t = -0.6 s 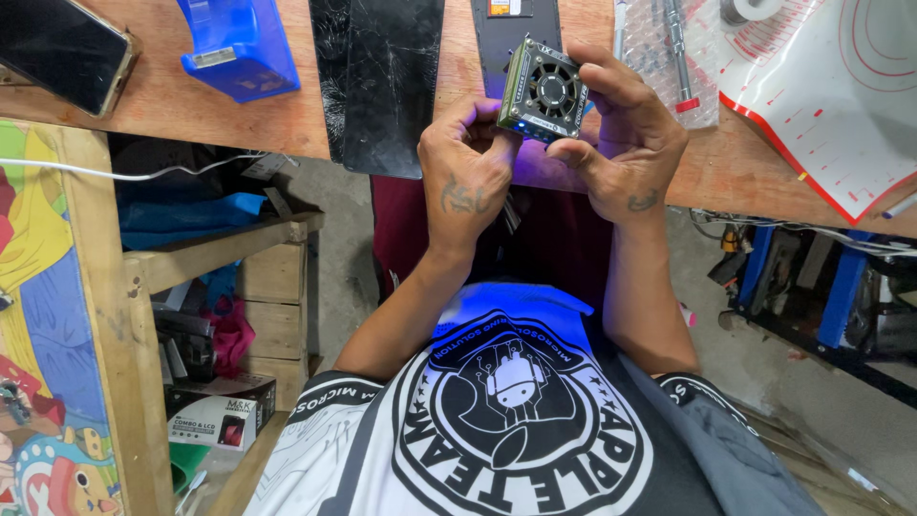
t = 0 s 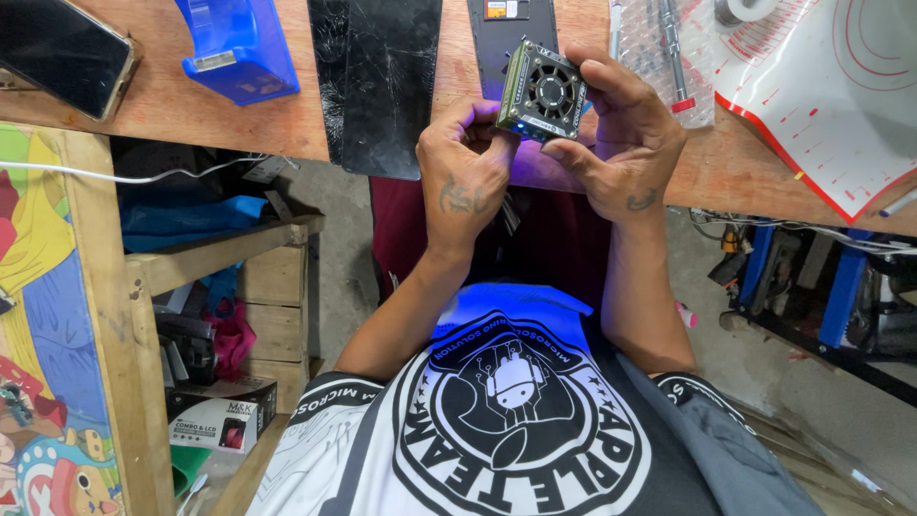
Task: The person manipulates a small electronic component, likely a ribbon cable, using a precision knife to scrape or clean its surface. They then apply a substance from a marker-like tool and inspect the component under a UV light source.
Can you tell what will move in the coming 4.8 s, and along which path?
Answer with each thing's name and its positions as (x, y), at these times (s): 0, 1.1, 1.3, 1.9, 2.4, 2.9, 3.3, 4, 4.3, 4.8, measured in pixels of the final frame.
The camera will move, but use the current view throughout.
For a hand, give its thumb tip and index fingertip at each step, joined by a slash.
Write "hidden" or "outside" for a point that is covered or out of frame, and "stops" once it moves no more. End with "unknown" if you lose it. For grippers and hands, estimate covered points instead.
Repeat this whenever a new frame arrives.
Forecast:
right hand: (552, 152)/(590, 67) (566, 135)/(591, 58) (568, 134)/(591, 57) (568, 131)/(587, 56) (558, 139)/(589, 57) (564, 136)/(592, 56) (571, 124)/(590, 53) (577, 116)/(585, 52) stops

